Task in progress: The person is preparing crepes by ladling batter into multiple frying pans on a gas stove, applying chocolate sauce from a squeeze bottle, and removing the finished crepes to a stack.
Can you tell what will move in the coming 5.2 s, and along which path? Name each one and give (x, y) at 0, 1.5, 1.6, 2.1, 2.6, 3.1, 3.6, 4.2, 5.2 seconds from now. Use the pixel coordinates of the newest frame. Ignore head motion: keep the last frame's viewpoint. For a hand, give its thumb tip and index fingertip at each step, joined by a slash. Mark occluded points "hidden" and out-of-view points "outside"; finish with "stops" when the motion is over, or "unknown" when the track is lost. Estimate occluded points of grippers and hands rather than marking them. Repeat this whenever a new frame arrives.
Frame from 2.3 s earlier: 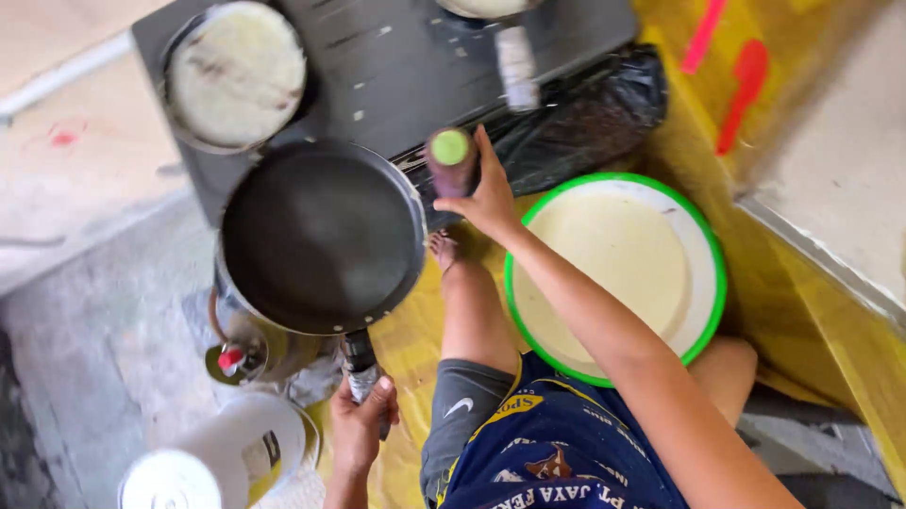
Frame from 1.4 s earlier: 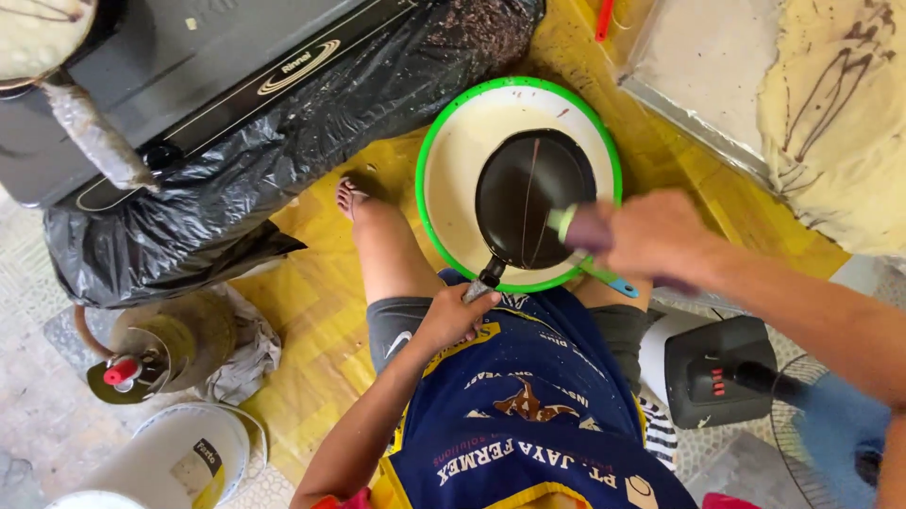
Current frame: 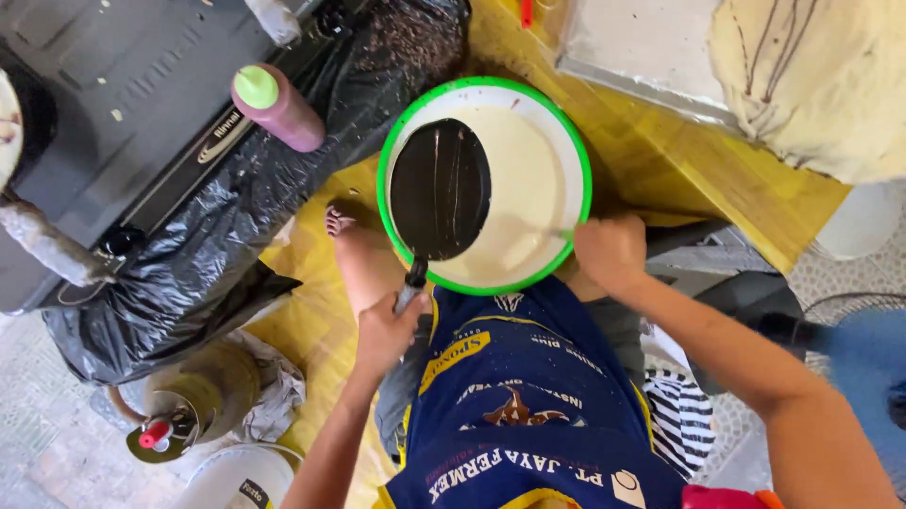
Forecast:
black frying pan with wrapped handle: (440, 189) (449, 137) (452, 121) (520, 180) (544, 169) (527, 166) (511, 179) (463, 163) outside
black frying pan with wrapped handle: (7, 127) (7, 127) (7, 127) (7, 127) (7, 127) (7, 127) (7, 127) (7, 127) outside
ladle with green handle: (558, 233) (540, 132) (544, 142) (567, 156) (618, 157) (614, 145) (571, 232) (548, 244) (579, 253)
chocolate-striped crepe: (6, 127) (6, 127) (6, 127) (6, 127) (6, 127) (6, 127) (6, 127) (6, 127) outside
chocolate-striped crepe: hidden hidden hidden (520, 183) (542, 171) (526, 167) (510, 179) (464, 162) outside
left hand: (424, 298)/(409, 323) (439, 253)/(451, 271) (455, 248)/(461, 262) (473, 238)/(461, 266) (478, 268)/(469, 285) (465, 262)/(457, 279) (424, 273)/(394, 278) (416, 261)/(397, 272) (46, 234)/(88, 245)
right hand: (594, 236)/(591, 244) (655, 205)/(634, 172) (666, 217)/(644, 185) (638, 223)/(640, 190) (676, 234)/(687, 202) (665, 223)/(681, 192) (618, 258)/(618, 268) (583, 259)/(573, 245) (296, 93)/(243, 79)

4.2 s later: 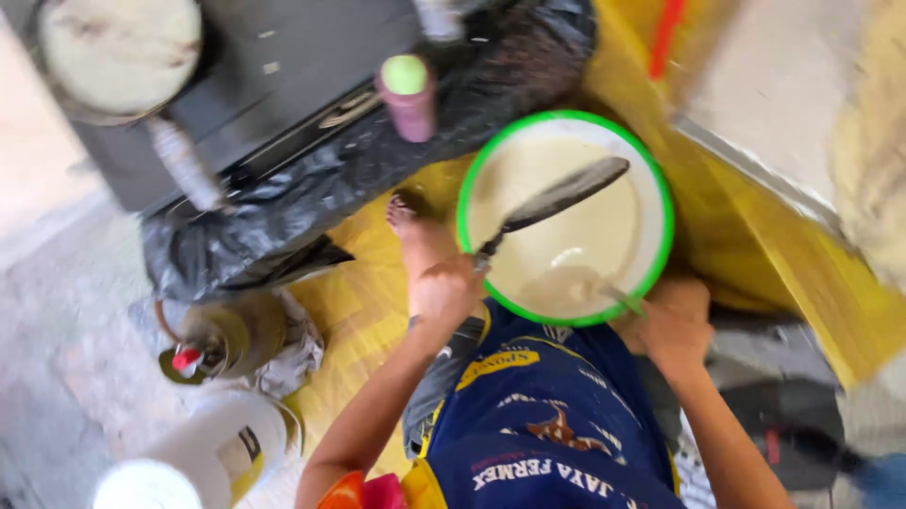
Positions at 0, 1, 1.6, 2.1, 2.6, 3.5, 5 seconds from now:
black frying pan with wrapped handle: (566, 194) (145, 27) (125, 72) hidden hidden (140, 62) (140, 62)
black frying pan with wrapped handle: (119, 49) outside (807, 183) outside outside (386, 82) (503, 196)
chocolate sauce squeeze bottle with green cap: (408, 99) (408, 99) (408, 99) (408, 99) (408, 99) hidden (624, 191)
ladle with green handle: (606, 290) (637, 308) stops
chocolate-striped crepe: (119, 47) outside (792, 184) (858, 173) outside stops
chocolate-striped crepe: (566, 194) (137, 27) (129, 72) hidden hidden (136, 58) (136, 58)
left hand: (482, 271)/(461, 276) (190, 157)/(216, 176) (100, 104)/(170, 122) unknown
right hand: (638, 314)/(630, 298) (480, 100)/(427, 75) (781, 314)/(766, 317) (871, 303)/outside outside (496, 239)/(477, 250) (589, 198)/(631, 151)

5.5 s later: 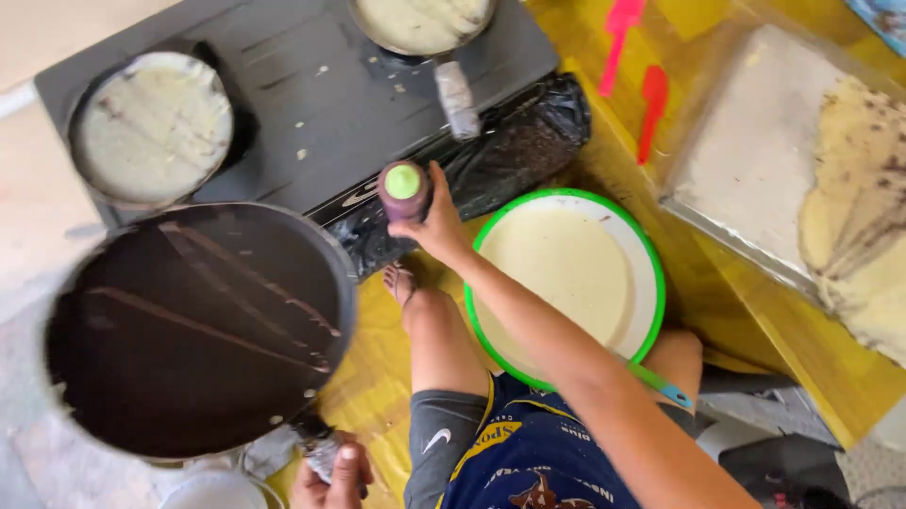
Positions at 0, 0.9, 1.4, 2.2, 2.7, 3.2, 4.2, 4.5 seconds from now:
black frying pan with wrapped handle: (201, 332) (551, 245) (564, 244) (568, 211) (632, 292) (637, 284) (601, 287) (578, 247)
ladle with green handle: (648, 378) (693, 311) (645, 284) (673, 288) (686, 296) (719, 300) (648, 366) (620, 347)
left hand: (349, 447)/(363, 459) (485, 324)/(454, 325) (509, 306)/(496, 330) (539, 327)/(538, 343) (570, 345)/(547, 366) (558, 356)/(540, 376) (499, 350)/(485, 348) (502, 331)/(479, 339)
right hand: (398, 233)/(432, 173) (757, 357)/(759, 357) (720, 355)/(716, 323) (756, 379)/(746, 345) (727, 368)/(735, 343) (751, 383)/(766, 356) (668, 382)/(653, 365) (653, 375)/(640, 354)

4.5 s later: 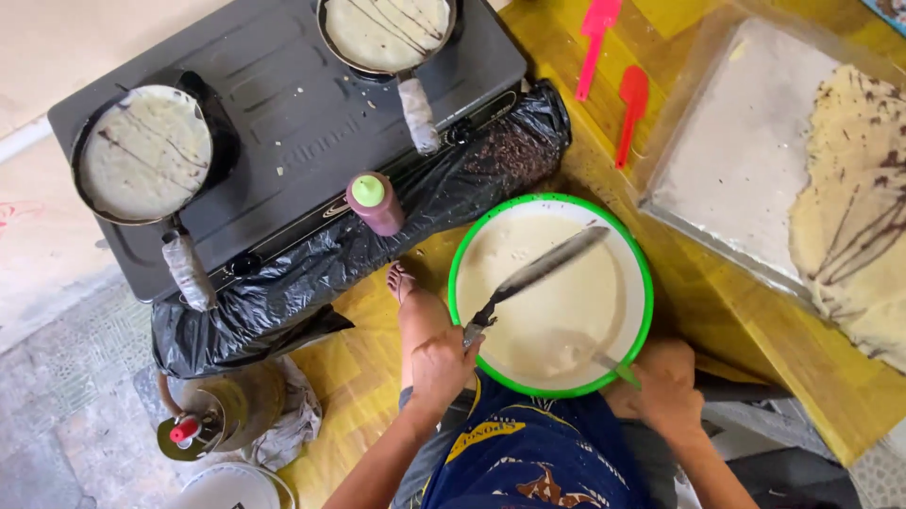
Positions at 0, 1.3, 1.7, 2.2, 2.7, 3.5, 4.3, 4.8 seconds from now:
black frying pan with wrapped handle: (552, 262) (410, 14) (416, 25) (416, 25) (416, 25) hidden hidden hidden
black frying pan with wrapped handle: (386, 24) (805, 265) (898, 273) outside (347, 154) (463, 311) (475, 259) (300, 254)
chocolate sauce squeeze bottle with green cap: (375, 204) (375, 204) (375, 204) (375, 204) (433, 259) (542, 365) (593, 294) (411, 199)
ladle with green handle: (603, 359) (650, 390) stops
chocolate-striped crepe: (386, 24) (790, 266) (828, 265) (875, 263) stops
left hand: (481, 343)/(459, 350) (399, 91)/(421, 107) (413, 153)/(432, 179) (584, 327)/(572, 293) (452, 360)/(447, 345) (441, 414)/(436, 424) (454, 387)/(444, 393) (363, 399)/(347, 413)
right hand: (637, 388)/(626, 367) (789, 413)/(762, 379) (887, 400)/outside (877, 351)/outside (465, 322)/(455, 304) (531, 388)/(524, 320) (568, 312)/(602, 245) (416, 243)/(448, 189)

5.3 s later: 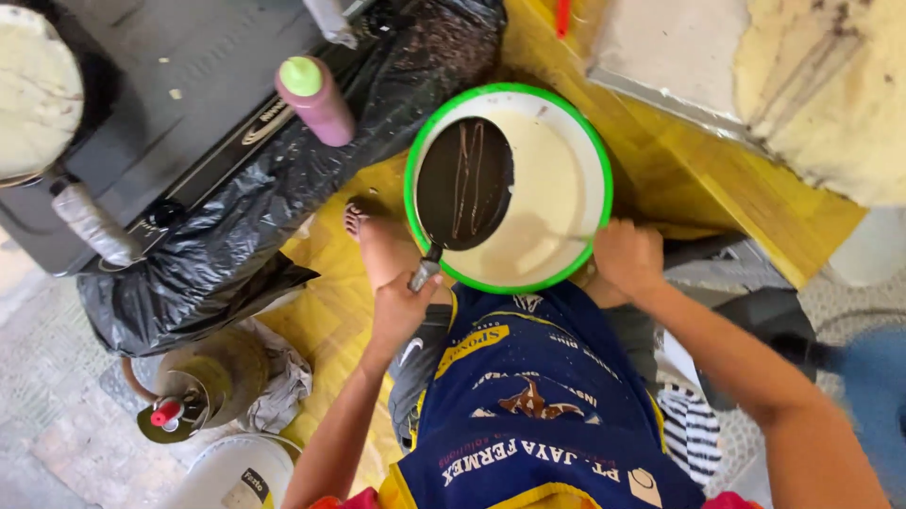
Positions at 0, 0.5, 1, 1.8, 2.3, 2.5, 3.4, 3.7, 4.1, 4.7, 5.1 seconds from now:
black frying pan with wrapped handle: (28, 93) (28, 93) (28, 93) (28, 93) (28, 93) (28, 93) (28, 93) (28, 93) (28, 93) (28, 93) outside
black frying pan with wrapped handle: (464, 184) (478, 159) (492, 148) (485, 105) (531, 177) (544, 178) (509, 164) (492, 147) (514, 161) (492, 161) (487, 133)
ladle with green handle: (583, 239) (636, 187) (577, 171) (584, 150) (590, 163) (588, 164) (632, 171) (590, 223) (572, 246) (598, 264) (598, 264)
chocolate-striped crepe: (28, 93) (28, 93) (28, 93) (28, 93) (28, 93) (28, 93) (28, 93) (28, 93) (28, 93) (28, 93) outside
left hand: (438, 277)/(417, 294) (434, 250)/(402, 257) (452, 221)/(444, 243) (477, 227)/(484, 237) (495, 223)/(480, 244) (499, 238)/(482, 255) (467, 250)/(448, 257) (439, 249)/(413, 245) (444, 238)/(427, 230) (473, 257)/(469, 273) (417, 254)/(421, 258)
right hand: (609, 251)/(610, 255) (701, 219)/(690, 197) (660, 221)/(643, 192) (684, 216)/(659, 188) (647, 225)/(646, 193) (642, 226)/(642, 196) (678, 240)/(686, 213) (635, 268)/(637, 253) (603, 270)/(592, 265) (478, 257)/(473, 240) (33, 211)/(59, 231)

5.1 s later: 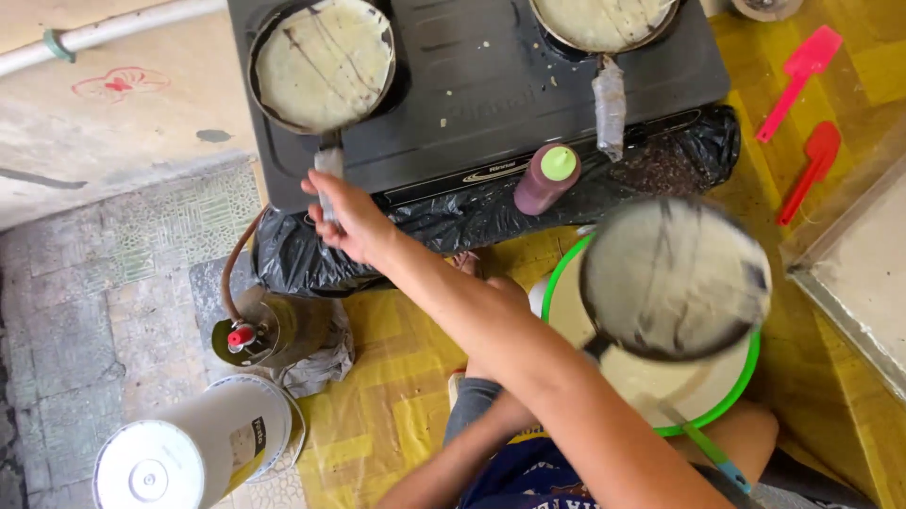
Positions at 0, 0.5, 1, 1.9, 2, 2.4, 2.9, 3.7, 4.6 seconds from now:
black frying pan with wrapped handle: (321, 62) (555, 62) (805, 345) outside outside (685, 136) outside outside outside
black frying pan with wrapped handle: (675, 279) (340, 68) (352, 76) hidden hidden hidden hidden hidden hidden
chocolate-striped crepe: (323, 62) (560, 68) (845, 362) outside outside outside outside outside outside
left hand: (547, 343)/(547, 347) (358, 171)/(372, 187) (289, 180)/(338, 171) (556, 335)/(554, 327) (633, 351)/(627, 365) (746, 384)/(724, 370) outside outside outside
right hand: (313, 169)/(306, 183) (684, 290)/(615, 233) outside/(775, 476) outside outside (712, 351)/(665, 347) outside outside outside

